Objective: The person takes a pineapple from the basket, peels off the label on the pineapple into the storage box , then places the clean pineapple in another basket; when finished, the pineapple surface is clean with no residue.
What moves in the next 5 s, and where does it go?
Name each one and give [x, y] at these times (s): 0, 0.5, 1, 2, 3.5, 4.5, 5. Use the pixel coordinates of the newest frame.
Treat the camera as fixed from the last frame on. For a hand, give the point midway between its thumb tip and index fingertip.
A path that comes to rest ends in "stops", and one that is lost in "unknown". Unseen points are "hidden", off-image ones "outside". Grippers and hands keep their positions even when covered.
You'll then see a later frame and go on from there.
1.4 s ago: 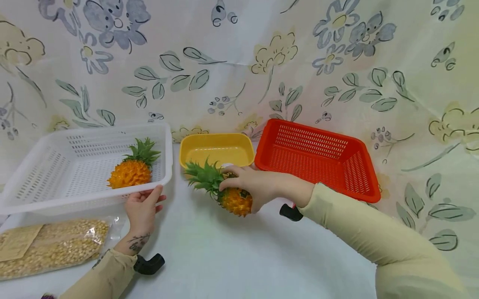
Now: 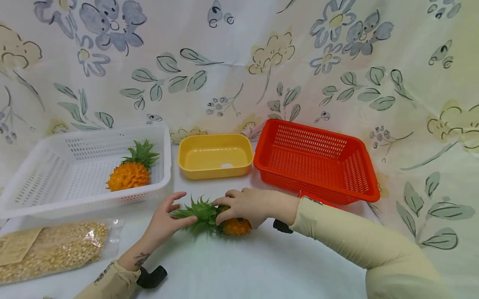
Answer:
small pineapple with green crown: [226, 220] [225, 220] [227, 217] [226, 208] [220, 201] [216, 202] [216, 203]
round sticker label: hidden [239, 216] [237, 210] [236, 202] [226, 195] [220, 195] [219, 197]
left hand: [189, 205] [194, 216] [193, 216] [191, 208] [213, 199] [209, 205] [208, 206]
right hand: [233, 229] [228, 226] [239, 194] [238, 206] [230, 198] [222, 189] [213, 192]

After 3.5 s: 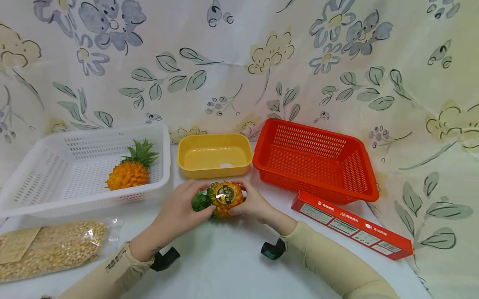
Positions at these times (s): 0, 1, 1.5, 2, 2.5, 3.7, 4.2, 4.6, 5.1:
round sticker label: [225, 194] [219, 195] [218, 197] [219, 196] [226, 196] [209, 140] [206, 155] [204, 167] [204, 167]
right hand: [229, 197] [221, 189] [212, 191] [215, 193] [227, 194] [213, 139] [207, 145] [204, 141] [217, 137]

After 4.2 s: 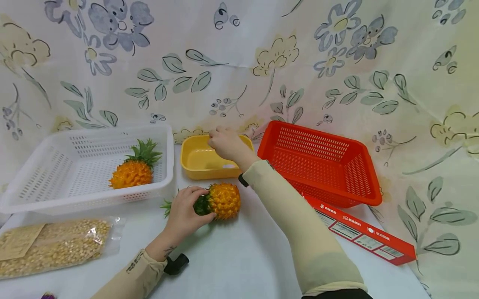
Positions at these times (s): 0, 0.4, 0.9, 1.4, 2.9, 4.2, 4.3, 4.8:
small pineapple with green crown: [217, 202] [217, 201] [217, 202] [217, 202] [218, 201] [217, 216] [215, 219] [213, 219]
round sticker label: [210, 156] [207, 167] stops
left hand: [212, 205] [212, 205] [211, 205] [211, 205] [231, 196] [226, 225] [223, 228] [221, 219]
right hand: [211, 146] [208, 142] [221, 138] [250, 167] [267, 172] stops

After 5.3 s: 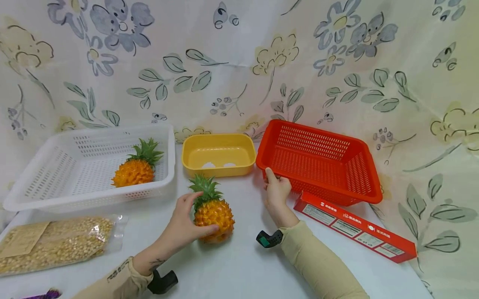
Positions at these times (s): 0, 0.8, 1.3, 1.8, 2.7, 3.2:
small pineapple with green crown: [212, 215] [211, 213] [197, 194] [146, 144] [91, 159] [93, 167]
left hand: [210, 209] [211, 220] [191, 199] [137, 147] [94, 159] [94, 160]

